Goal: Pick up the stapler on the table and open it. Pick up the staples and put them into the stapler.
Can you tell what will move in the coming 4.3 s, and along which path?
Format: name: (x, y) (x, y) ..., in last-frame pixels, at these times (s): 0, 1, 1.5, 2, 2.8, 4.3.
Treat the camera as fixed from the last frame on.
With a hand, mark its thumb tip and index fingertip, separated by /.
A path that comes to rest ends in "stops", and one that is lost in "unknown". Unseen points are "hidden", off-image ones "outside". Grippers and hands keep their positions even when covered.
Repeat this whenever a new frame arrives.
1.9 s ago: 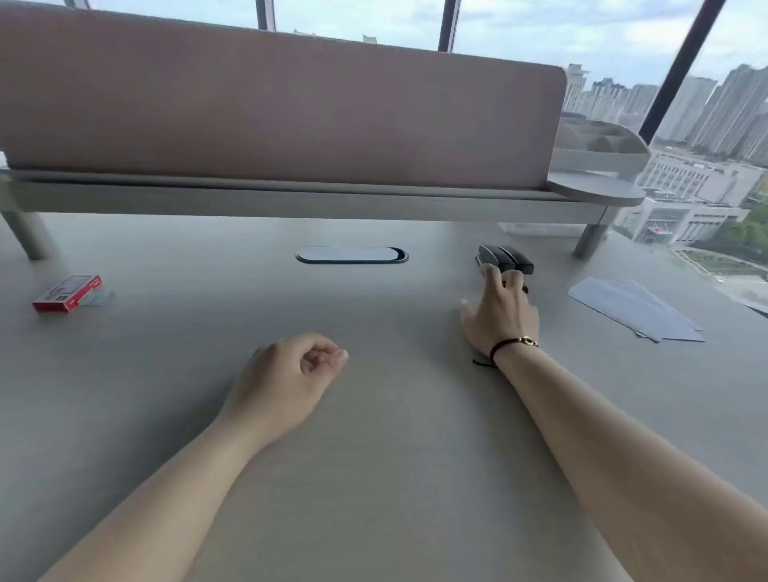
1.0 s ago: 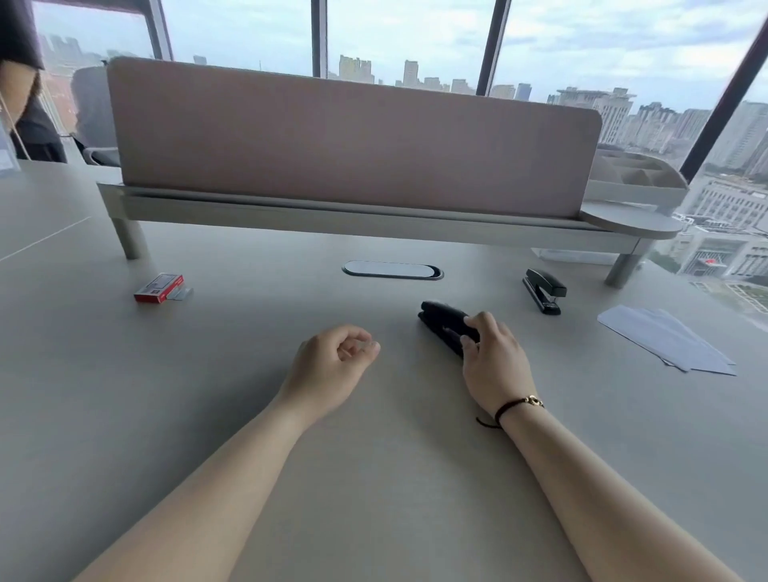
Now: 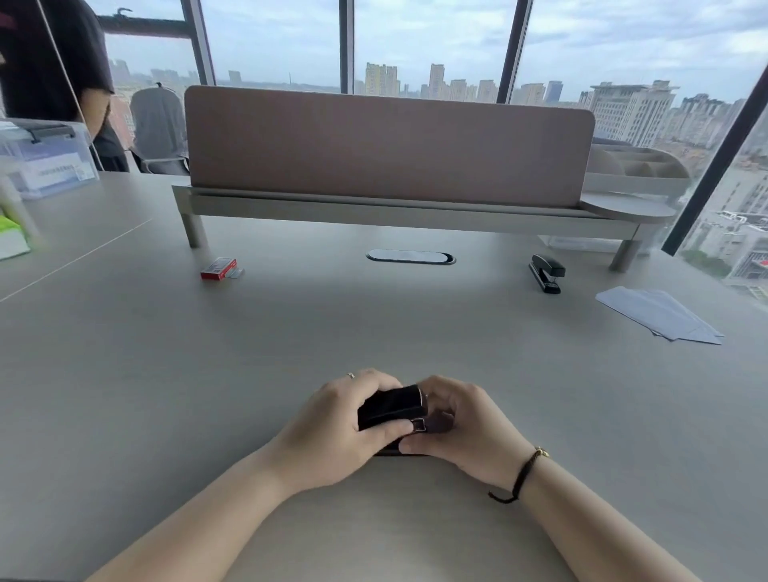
black stapler: (390, 414) (332, 430) (342, 435) stops
silver strip of staples: (238, 272) (238, 272) (238, 272) (238, 272) (246, 280) (376, 404)
left hand: (408, 424)/(406, 397) (267, 440)/(268, 411) (277, 300)/(281, 310) (209, 286)/(220, 288) (220, 285)/(216, 283) (372, 412)/(388, 383)
right hand: (399, 447)/(404, 407) (401, 447)/(406, 430) (340, 342)/(346, 336) (238, 286)/(254, 268) (239, 280)/(247, 280) (388, 408)/(384, 395)

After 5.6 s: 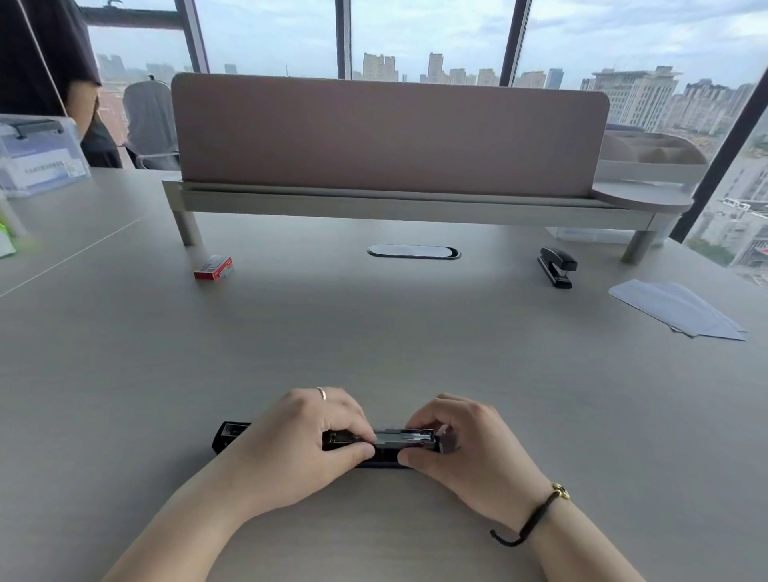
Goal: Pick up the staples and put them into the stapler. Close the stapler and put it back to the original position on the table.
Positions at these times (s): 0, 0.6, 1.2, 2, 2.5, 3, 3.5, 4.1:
black stapler: (342, 444) (353, 444) (336, 445) (385, 436) (385, 443) (385, 445) (384, 446) (377, 462)
left hand: (372, 448)/(377, 446) (394, 450)/(418, 426) (277, 466)/(287, 431) (402, 449)/(407, 407) (400, 452)/(404, 414) (399, 453)/(402, 414) (400, 454)/(404, 414) (372, 501)/(369, 467)
right hand: (401, 452)/(407, 435) (398, 457)/(406, 442) (400, 457)/(407, 444) (399, 462)/(413, 428) (423, 426)/(431, 426) (421, 426)/(430, 429) (419, 425)/(429, 431) (424, 510)/(416, 494)

